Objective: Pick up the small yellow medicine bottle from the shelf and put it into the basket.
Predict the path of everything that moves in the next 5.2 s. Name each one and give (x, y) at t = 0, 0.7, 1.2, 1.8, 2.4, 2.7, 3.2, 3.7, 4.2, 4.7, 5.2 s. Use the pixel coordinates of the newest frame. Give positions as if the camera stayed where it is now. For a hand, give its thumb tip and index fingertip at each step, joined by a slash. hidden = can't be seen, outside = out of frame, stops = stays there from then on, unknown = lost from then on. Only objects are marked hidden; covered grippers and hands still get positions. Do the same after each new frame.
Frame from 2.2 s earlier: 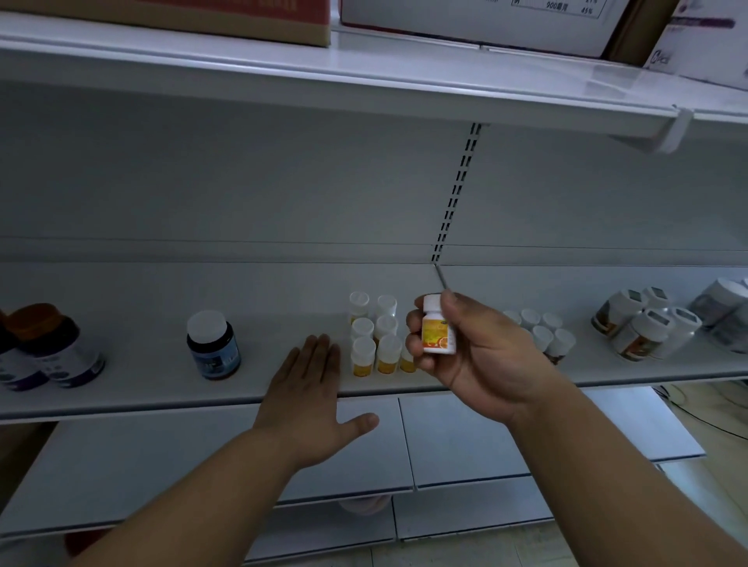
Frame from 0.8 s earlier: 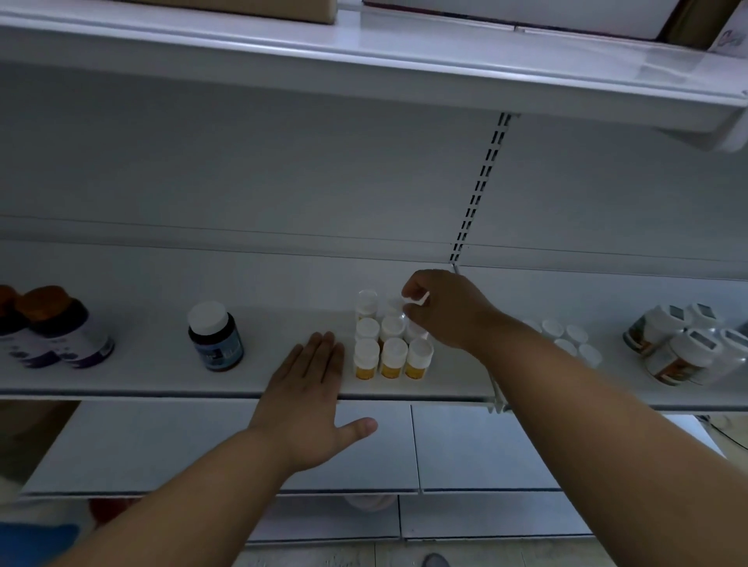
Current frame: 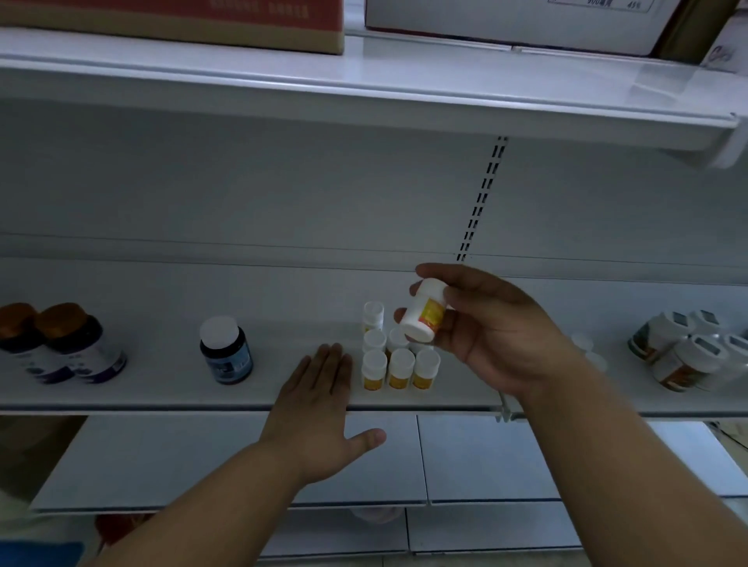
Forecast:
small white bottle with yellow label: (424, 311) (442, 357) (445, 362) (447, 296) (420, 320) (417, 320) hidden hidden hidden hidden hidden
small white bottle with yellow label: (373, 316) (373, 316) (373, 316) (373, 316) (373, 316) (373, 316) (370, 313) (391, 329) (427, 343) (419, 349) (420, 365)
right hand: (443, 295)/(418, 277) (442, 321)/(414, 331) (448, 314)/(419, 332) (437, 280)/(437, 281) (415, 321)/(413, 310) (411, 318)/(408, 312) (377, 316)/(359, 303) (407, 309)/(386, 286) (440, 317)/(398, 308) (434, 317)/(386, 326) (415, 335)/(401, 335)

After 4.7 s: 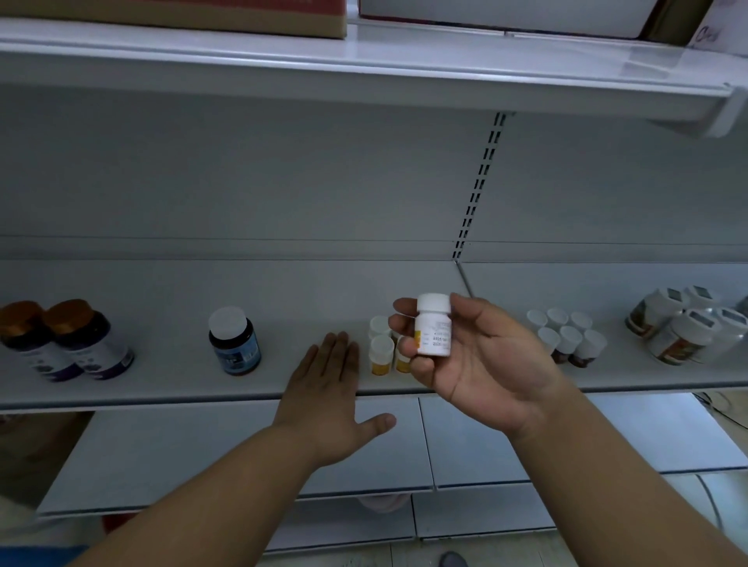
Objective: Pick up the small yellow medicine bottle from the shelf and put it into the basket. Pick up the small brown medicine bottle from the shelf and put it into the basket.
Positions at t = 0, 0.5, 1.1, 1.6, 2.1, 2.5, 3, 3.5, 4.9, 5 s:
small white bottle with yellow label: (432, 325) (436, 337) (440, 336) (386, 341) outside hidden outside outside hidden hidden
left hand: (395, 412)/(354, 335) (394, 410)/(354, 334) (395, 409)/(355, 333) (370, 415)/(322, 349) outside outside outside outside outside outside
right hand: (442, 297)/(395, 309) (426, 313)/(411, 315) (438, 334)/(408, 316) (372, 359)/(364, 329) outside outside outside outside outside outside

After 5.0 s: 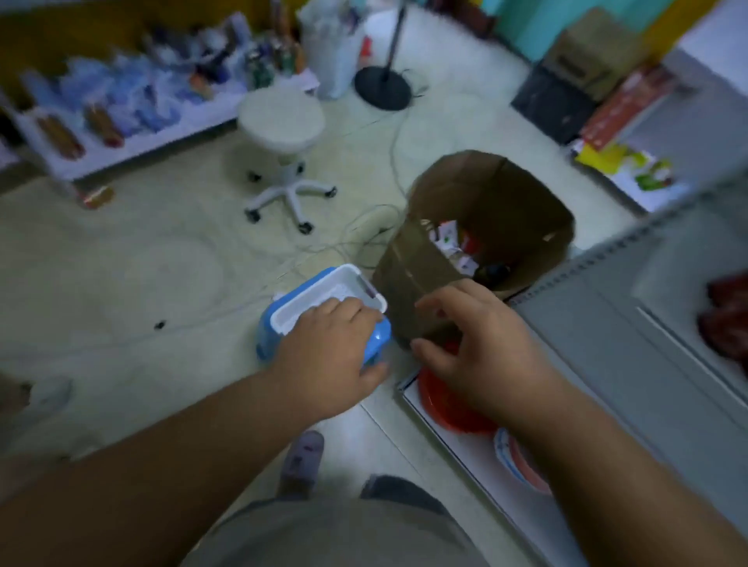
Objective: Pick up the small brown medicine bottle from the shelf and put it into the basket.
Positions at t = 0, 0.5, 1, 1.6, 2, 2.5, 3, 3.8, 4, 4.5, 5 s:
left hand: (391, 360)/(374, 326) outside outside outside outside outside outside outside outside outside outside
right hand: (416, 347)/(416, 313) outside unknown

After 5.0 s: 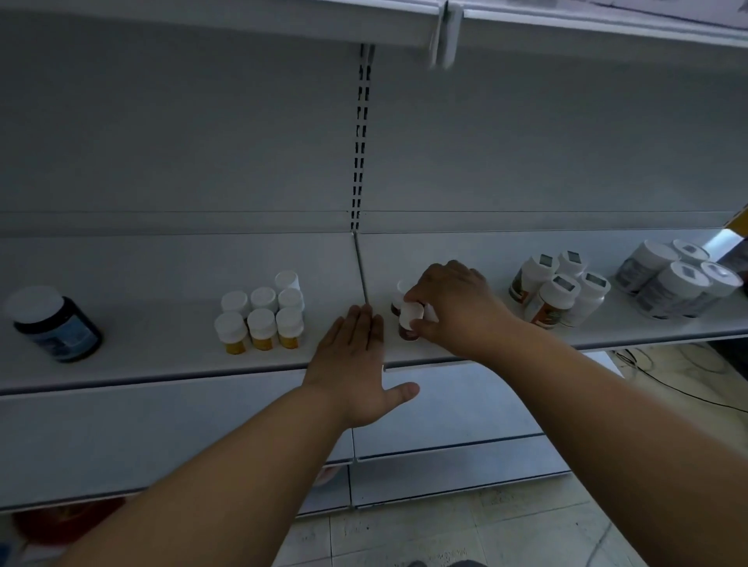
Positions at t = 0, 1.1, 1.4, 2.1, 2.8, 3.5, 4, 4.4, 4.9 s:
small white bottle with brown label: hidden (465, 308) (482, 332) (463, 336) (451, 310) (434, 321) stops
small white bottle with brown label: hidden hidden hidden hidden hidden (461, 316) (472, 315) (508, 326) (494, 334)
right hand: (408, 317)/(405, 298) (478, 286)/(449, 287) (484, 282)/(448, 305) (467, 292)/(434, 306) (443, 309)/(448, 295) (451, 320)/(457, 297) (485, 310)/(477, 292) (519, 305)/(467, 298) (489, 313)/(461, 310)

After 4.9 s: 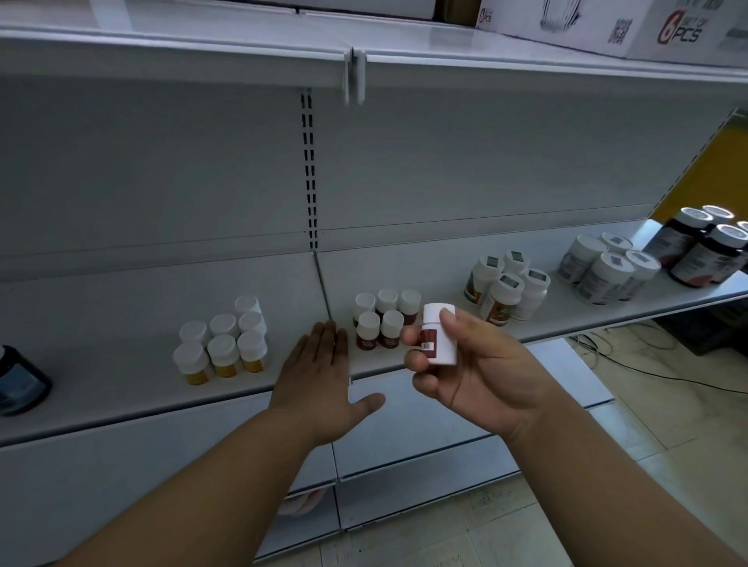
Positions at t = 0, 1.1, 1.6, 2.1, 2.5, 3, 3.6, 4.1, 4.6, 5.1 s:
small white bottle with brown label: (438, 333) (429, 335) (397, 330) outside hidden hidden outside outside outside outside
left hand: (387, 390)/(342, 321) (384, 384)/(342, 320) (380, 375)/(343, 321) outside unknown
right hand: (431, 315)/(409, 315) (422, 348)/(408, 314) (388, 355)/(381, 316) outside unknown

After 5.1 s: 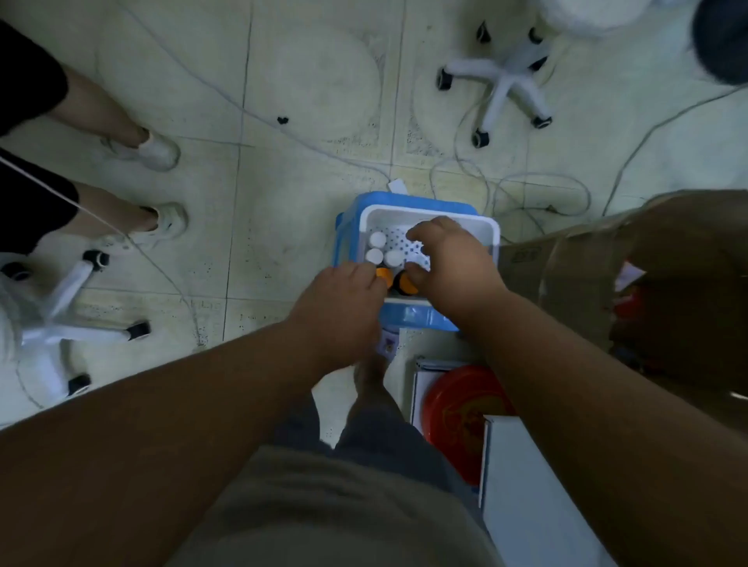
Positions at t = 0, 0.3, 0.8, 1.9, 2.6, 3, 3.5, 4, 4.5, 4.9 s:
left hand: (382, 319)/(378, 291) (367, 353)/(369, 317) outside unknown
right hand: (409, 258)/(408, 232) (439, 361)/(455, 315) outside unknown

